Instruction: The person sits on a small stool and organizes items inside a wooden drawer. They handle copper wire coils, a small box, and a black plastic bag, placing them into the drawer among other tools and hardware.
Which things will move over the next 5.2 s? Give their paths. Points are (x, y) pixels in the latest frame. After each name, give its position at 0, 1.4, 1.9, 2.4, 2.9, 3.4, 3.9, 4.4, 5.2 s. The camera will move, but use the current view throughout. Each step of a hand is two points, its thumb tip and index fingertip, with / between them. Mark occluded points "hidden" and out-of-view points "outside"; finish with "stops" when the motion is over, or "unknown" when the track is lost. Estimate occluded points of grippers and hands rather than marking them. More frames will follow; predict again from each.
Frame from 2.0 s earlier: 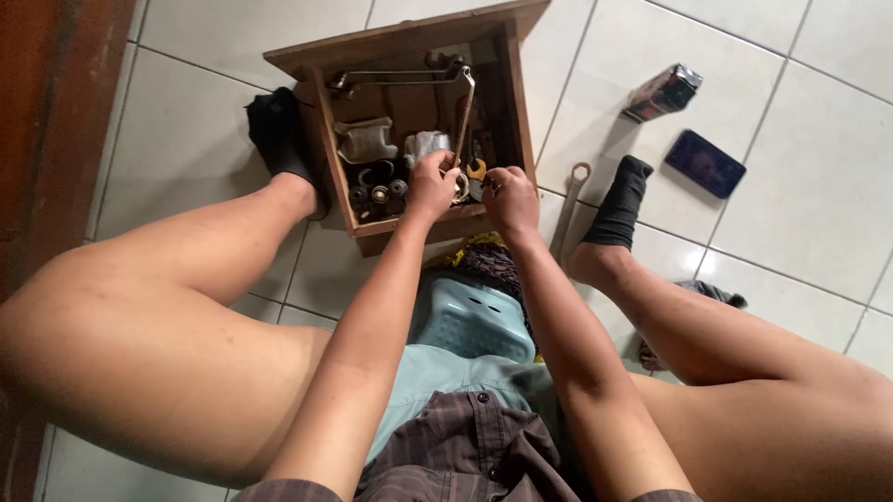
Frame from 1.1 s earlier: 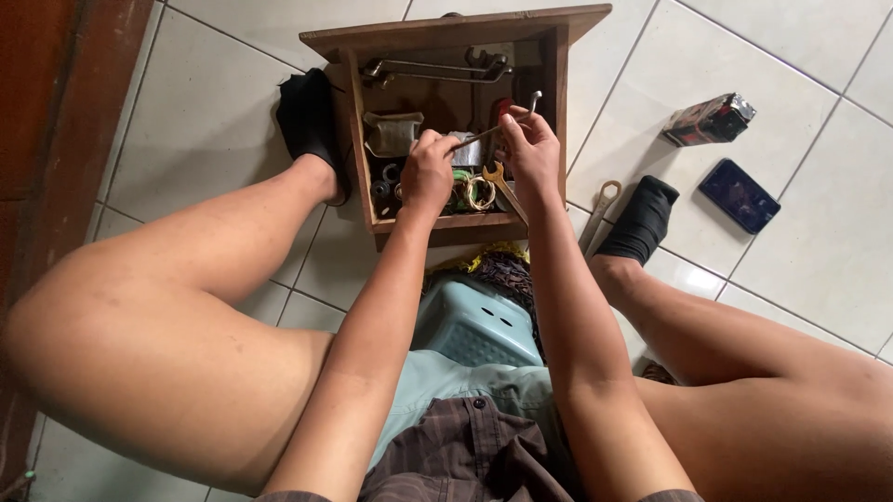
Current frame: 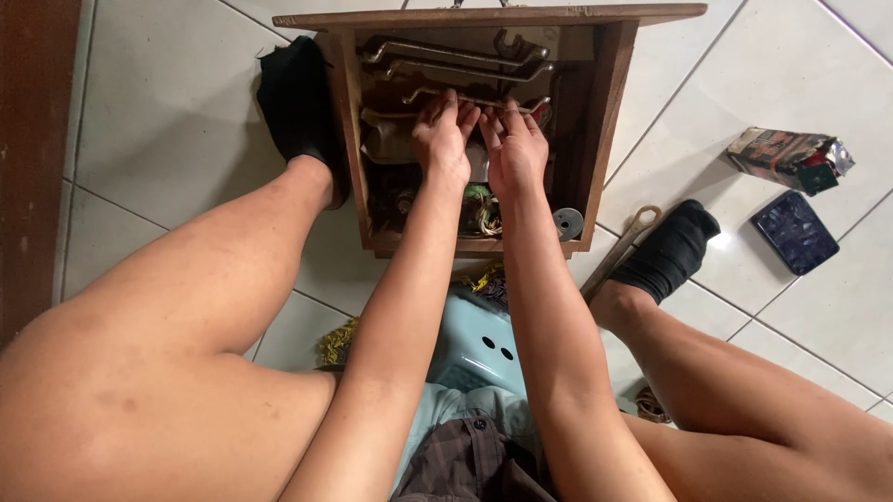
offset ring wrench: (476, 99) (472, 76) stops
brassy open-end wrench: (530, 236) (530, 236) (530, 236) (556, 253) (549, 245) (574, 172) (576, 96) hidden hidden
left hand: (453, 93)/(448, 95) (474, 107)/(470, 104) (567, 193)/(568, 187) (537, 218)/(536, 192) (530, 182)/(524, 156) (563, 154)/(554, 134) (559, 97)/(560, 84) (551, 100)/(560, 82) (549, 119)/(560, 99)
right hand: (511, 104)/(506, 101) (539, 120)/(539, 105) (630, 195)/(634, 180) (554, 252)/(567, 241) (550, 256)/(558, 245) (569, 213)/(574, 204) (565, 178)/(575, 157) (554, 163)/(565, 152) (543, 176)/(570, 140)

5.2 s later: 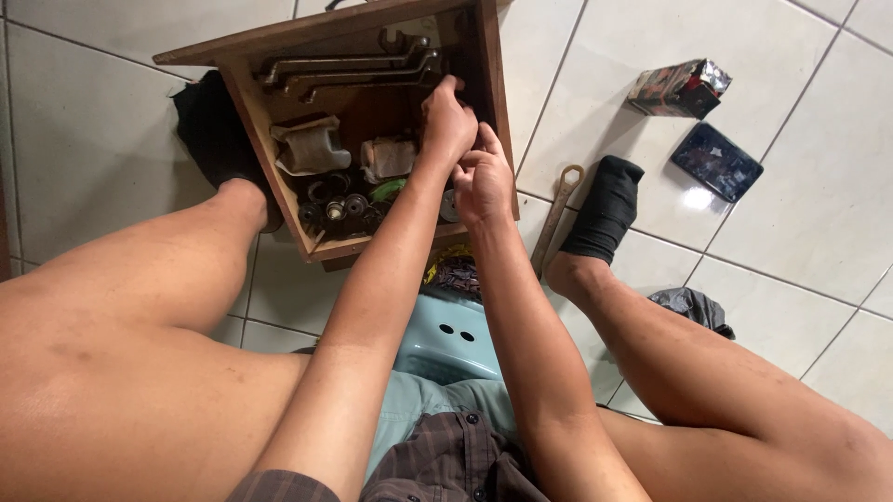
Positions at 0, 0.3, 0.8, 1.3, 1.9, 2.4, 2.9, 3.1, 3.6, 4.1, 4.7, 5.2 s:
large combination wrench: (553, 220) (553, 220) (553, 220) (559, 215) (567, 209) (563, 227) (561, 225) (568, 222) (556, 159) (418, 116) (367, 100) (359, 100)
left hand: (458, 108)/(465, 87) (459, 121)/(464, 98) (468, 120)/(468, 94) (515, 153)/(520, 144) (566, 218)/(574, 210) (576, 199)/(585, 161) (582, 191)/(586, 167) (601, 190)/(606, 162) (523, 103)/(526, 94) (331, 99)/(329, 84) (292, 107)/(292, 96) (290, 120)/(284, 106)
right hand: (461, 161)/(483, 123) (456, 156)/(479, 116) (461, 161)/(473, 111) (557, 162)/(565, 137) (552, 215)/(566, 219) (535, 261)/(562, 254) (533, 269)/(557, 259) (538, 264)/(558, 256) (587, 219)/(591, 199) (485, 132)/(513, 110) (432, 104)/(447, 70) (417, 108)/(415, 75)

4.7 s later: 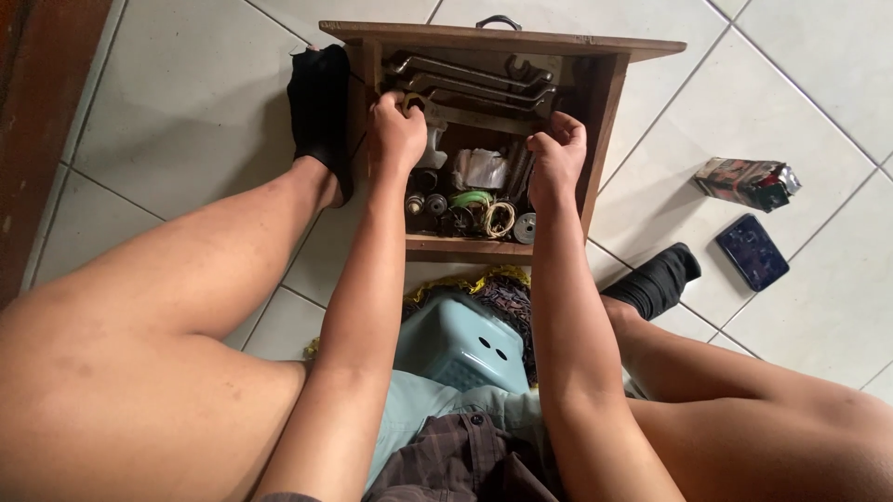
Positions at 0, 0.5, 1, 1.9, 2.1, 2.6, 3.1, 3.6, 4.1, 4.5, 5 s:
left hand: (408, 108)/(405, 97) (405, 120)/(397, 104) (409, 140)/(394, 120) (429, 150)/(413, 124) (424, 142)/(407, 120) (428, 140)/(416, 126) (552, 240)/(553, 223) (496, 267)/(492, 261) (492, 253)/(495, 245) (515, 273)/(514, 250) (577, 422)/(583, 403)
right hand: (534, 141)/(554, 114) (523, 142)/(530, 112) (517, 149)/(522, 120) (513, 146)/(525, 128) (512, 149)/(522, 133) (551, 163)/(556, 152) (601, 248)/(606, 240) (540, 276)/(574, 243) (533, 277)/(574, 241) (647, 294)/(673, 262) (702, 374)/(727, 347)

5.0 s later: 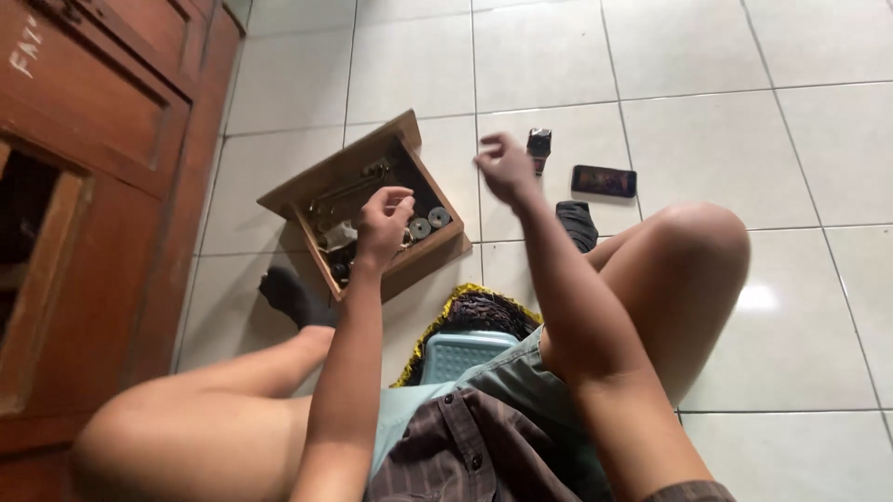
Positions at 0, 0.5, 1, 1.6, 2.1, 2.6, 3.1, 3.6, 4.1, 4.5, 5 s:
knotted black plastic bag: (661, 284) (661, 284) (661, 284) (661, 284) (661, 284) (671, 293) (672, 297) (632, 263) (590, 251) stops
left hand: (409, 200)/(410, 194) (401, 166)/(403, 162) (552, 109)/(553, 106) (663, 162)/(670, 161) (697, 256)/(699, 253) (679, 278)/(693, 243) (672, 270)/(681, 267) (654, 237)/(657, 237) (616, 250)/(617, 233) (670, 279)/(675, 271) (683, 350)/(686, 321)
right hand: (478, 159)/(481, 143) (476, 180)/(479, 163) (566, 161)/(576, 150) (708, 222)/(722, 210) (767, 321)/(785, 315) (703, 286)/(722, 275) (694, 283)/(694, 280) (669, 242)/(667, 237) (629, 251)/(634, 240) (692, 293)/(698, 286) (703, 356)/(717, 347)

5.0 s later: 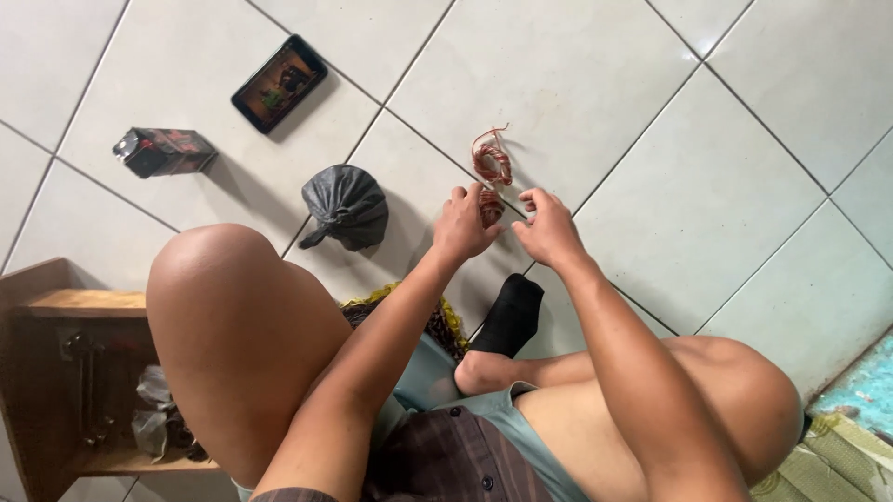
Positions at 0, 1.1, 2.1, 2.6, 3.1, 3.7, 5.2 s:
tight copper wire coil: (488, 206) (411, 212) (235, 290) (36, 405) outside (106, 489) (162, 446)
loose copper wire coil: (491, 160) (469, 153) (368, 243) (108, 320) outside (85, 369) (178, 337)
left hand: (500, 232)/(481, 193) (419, 235)/(397, 201) (214, 431)/(157, 359) outside outside outside (125, 481)/(110, 494)
right hand: (518, 225)/(523, 198) (477, 164)/(472, 151) (330, 364)/(340, 326) outside/(26, 465) outside (54, 427)/(35, 405) (142, 379)/(111, 380)

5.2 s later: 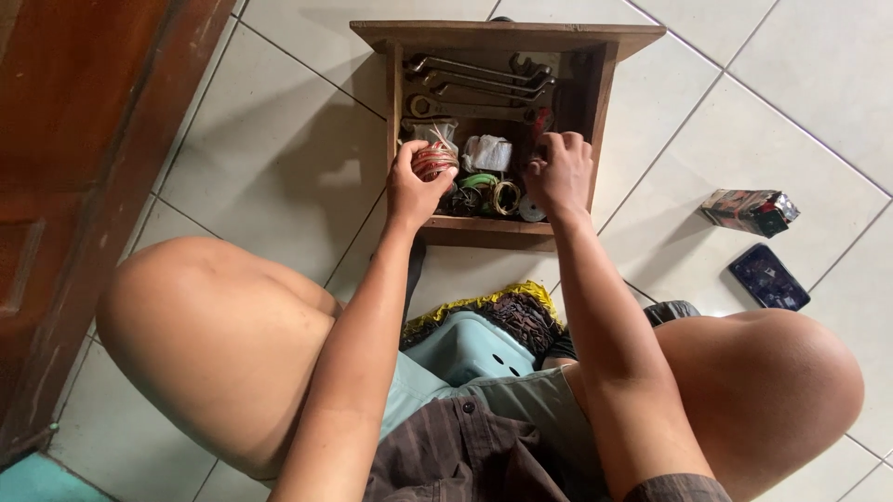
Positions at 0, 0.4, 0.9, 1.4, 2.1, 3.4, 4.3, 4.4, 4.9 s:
tight copper wire coil: (434, 160) (437, 168) (456, 153) (468, 154) (468, 157) (546, 107) (566, 78) (564, 80) (501, 89)
left hand: (454, 175)/(426, 147) (455, 183)/(429, 156) (468, 174)/(451, 138) (471, 178)/(462, 141) (482, 181)/(463, 141) (549, 121)/(536, 81) (566, 95)/(564, 67) (567, 96)/(562, 71) (520, 91)/(483, 54)
right hand: (535, 167)/(542, 142) (471, 192)/(468, 157) (475, 188)/(479, 147) (483, 175)/(484, 144) (563, 178)/(566, 152) (538, 160)/(568, 122) (541, 128)/(576, 92) (545, 138)/(574, 89) (529, 133)/(526, 85)

